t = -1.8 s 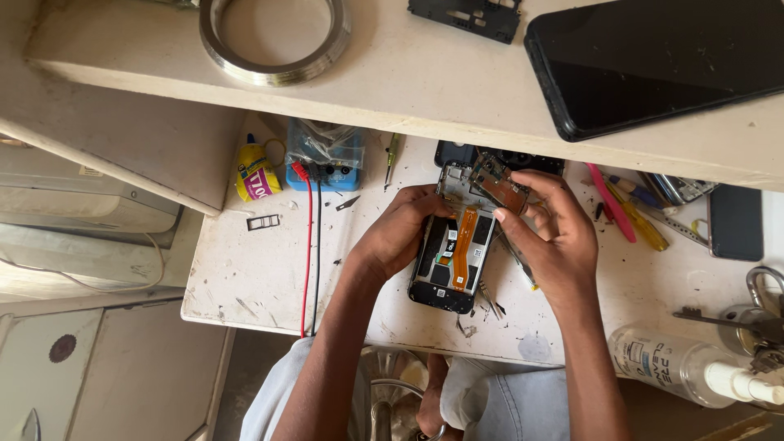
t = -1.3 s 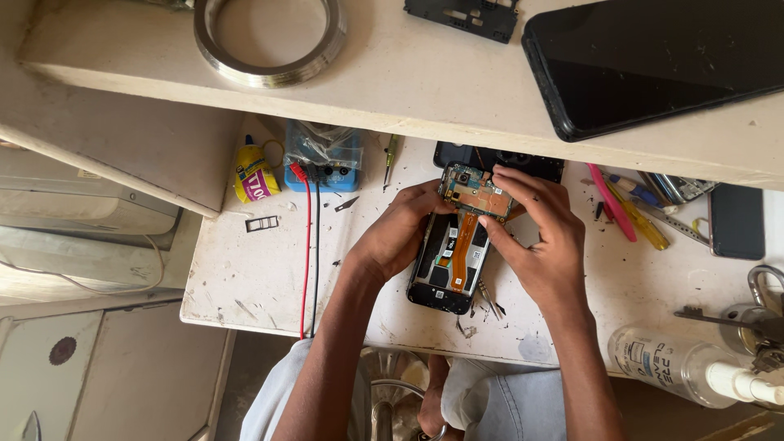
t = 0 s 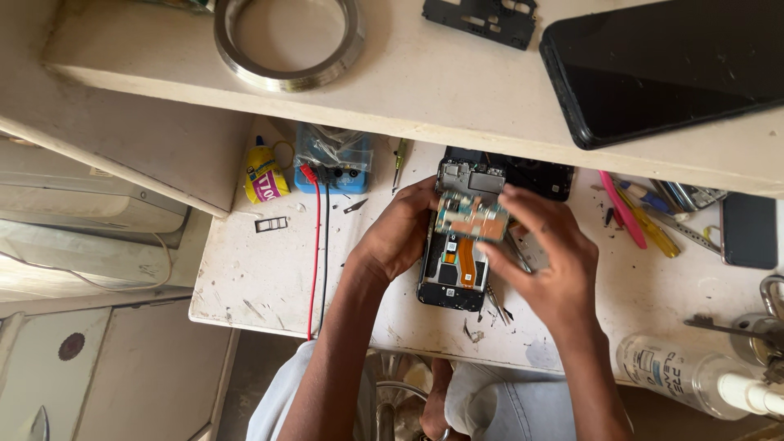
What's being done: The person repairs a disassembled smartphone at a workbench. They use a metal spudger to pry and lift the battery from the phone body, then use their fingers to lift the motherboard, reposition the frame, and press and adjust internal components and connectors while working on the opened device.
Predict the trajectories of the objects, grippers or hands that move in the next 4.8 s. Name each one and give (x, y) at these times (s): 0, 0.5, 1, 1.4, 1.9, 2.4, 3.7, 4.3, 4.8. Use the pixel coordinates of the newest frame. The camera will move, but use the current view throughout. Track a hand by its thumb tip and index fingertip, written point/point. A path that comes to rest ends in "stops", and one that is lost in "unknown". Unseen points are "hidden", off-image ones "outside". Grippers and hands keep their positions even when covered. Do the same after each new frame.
opened smartphone body with orange ribbon cable: (461, 235) (455, 226) (457, 227) (455, 218) (445, 235) (443, 252) (433, 244) (437, 243) (439, 246)
green and copper phone motherboard: (473, 217) (455, 247) (455, 245) (454, 235) (444, 257) (441, 272) (432, 255) (437, 255) (439, 259)
left hand: (443, 198)/(462, 188) (435, 192)/(458, 176) (435, 191)/(452, 184) (433, 188)/(448, 183) (424, 205)/(441, 197) (419, 222)/(428, 198) (419, 225)/(417, 188) (426, 222)/(432, 186) (427, 229)/(428, 192)
right hand: (481, 244)/(504, 197) (473, 273)/(479, 222) (470, 273)/(481, 219) (466, 266)/(479, 213) (454, 280)/(469, 233) (452, 299)/(469, 251) (436, 279)/(459, 237) (441, 276)/(462, 232) (442, 281)/(462, 238)

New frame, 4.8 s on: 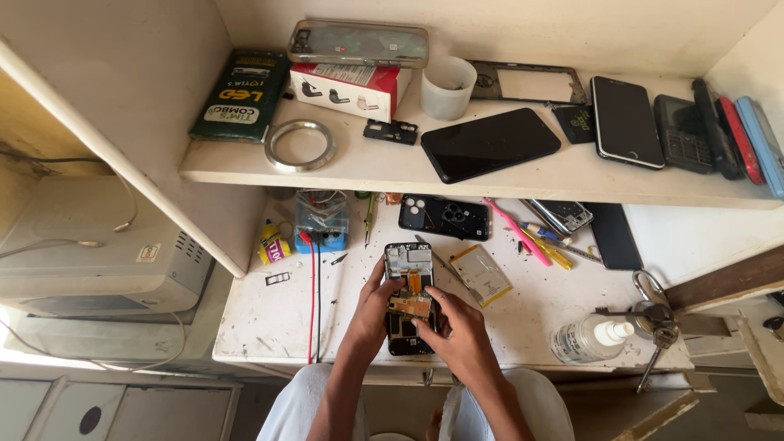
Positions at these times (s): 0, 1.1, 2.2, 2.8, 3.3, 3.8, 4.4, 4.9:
opened smartphone body with orange ribbon cable: (410, 299) (394, 309) (394, 344) (401, 318) (394, 332) (406, 322) stops
green and copper phone motherboard: (410, 305) (394, 315) (393, 354) (406, 324) (397, 338) (405, 327) (415, 315) (411, 316)
left hand: (398, 284)/(397, 257) (381, 290)/(376, 260) (375, 333)/(379, 298) (391, 312)/(375, 267) (378, 332)/(362, 286) (383, 318)/(376, 273) stops
right hand: (415, 323)/(426, 286) (401, 333)/(413, 296) (406, 379)/(414, 334) (414, 343)/(422, 305) (406, 356)/(414, 318) (414, 345)/(424, 306) (427, 335)/(432, 297) (425, 337)/(426, 296)

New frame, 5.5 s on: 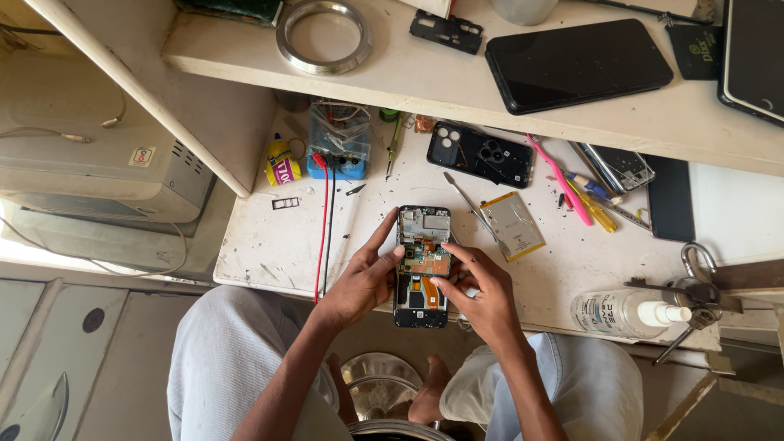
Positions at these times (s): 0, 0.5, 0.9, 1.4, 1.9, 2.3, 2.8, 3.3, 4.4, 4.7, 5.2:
green and copper phone motherboard: (425, 258) (427, 267) (426, 267) (445, 250) (470, 232) (469, 232) (451, 253) (424, 279) stops
right hand: (435, 280)/(444, 241) (436, 282)/(446, 253) (437, 283)/(448, 251) (450, 275)/(465, 238) (479, 261)/(481, 234) (477, 261)/(480, 233) (456, 276)/(471, 238) (436, 300)/(439, 260) stops

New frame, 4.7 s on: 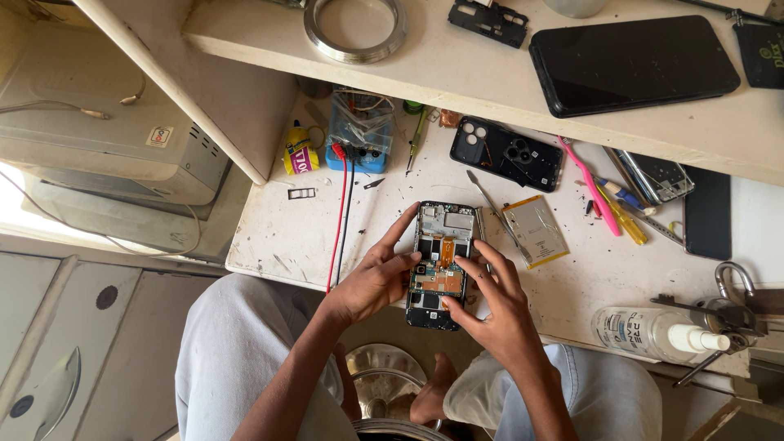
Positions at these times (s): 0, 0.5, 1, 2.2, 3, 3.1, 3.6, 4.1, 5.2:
opened smartphone body with orange ribbon cable: (441, 265) (441, 265) (440, 265) (442, 268) (442, 269) (443, 272) (448, 284) (449, 288) (443, 292)
green and copper phone motherboard: (437, 279) (439, 281) (438, 280) (438, 279) (449, 264) (456, 261) (467, 246) (466, 247) (455, 246)
left hand: (416, 259)/(419, 204) (417, 259)/(421, 208) (415, 260)/(424, 215) (413, 256)/(423, 228) (412, 254)/(427, 224) (415, 256)/(427, 224) (425, 268)/(442, 235) (428, 269)/(446, 241) (427, 257)/(434, 246)
right hand: (446, 302)/(458, 257) (447, 301)/(458, 259) (447, 302)/(458, 260) (449, 301)/(459, 261) (458, 286)/(474, 248) (463, 283)/(481, 245) (476, 273)/(493, 236) (474, 270)/(490, 234) (474, 267)/(491, 228)

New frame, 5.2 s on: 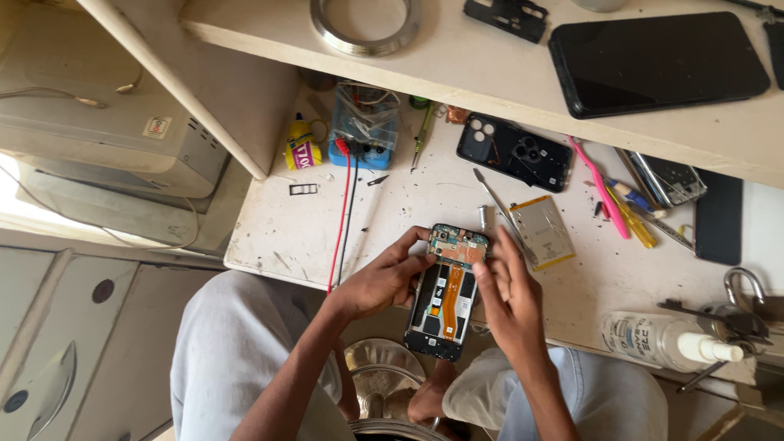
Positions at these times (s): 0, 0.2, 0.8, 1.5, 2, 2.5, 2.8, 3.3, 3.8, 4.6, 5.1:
left hand: (430, 256)/(437, 244) (429, 257)/(438, 245) (431, 257)/(436, 248) (436, 258)/(440, 251) (434, 258)/(435, 248) (438, 261)/(444, 249) (433, 262)/(439, 257) (439, 263)/(446, 254) (450, 271)/(452, 270) (447, 267)/(453, 271) (433, 261)/(437, 259)
right hand: (478, 267)/(496, 227) (492, 261)/(488, 236) (480, 265)/(483, 237) (479, 268)/(484, 242) (472, 270)/(489, 234) (470, 273)/(484, 234) (469, 275)/(482, 236) (472, 274)/(485, 236) (471, 278)/(482, 236) (470, 279)/(483, 238) (482, 275)/(485, 238)

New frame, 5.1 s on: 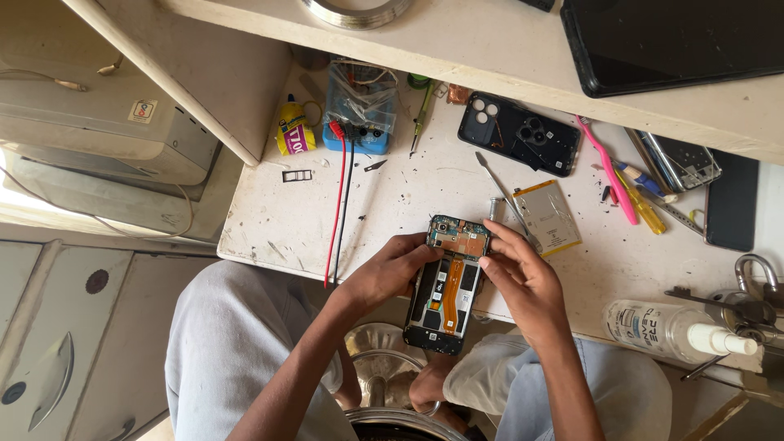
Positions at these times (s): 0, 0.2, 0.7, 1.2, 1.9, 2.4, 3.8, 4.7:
right hand: (484, 262)/(487, 224) (493, 261)/(489, 223) (483, 265)/(488, 225) (480, 273)/(487, 225) (472, 302)/(488, 232) (467, 324)/(485, 243) (478, 268)/(475, 249) (485, 255)/(476, 268)

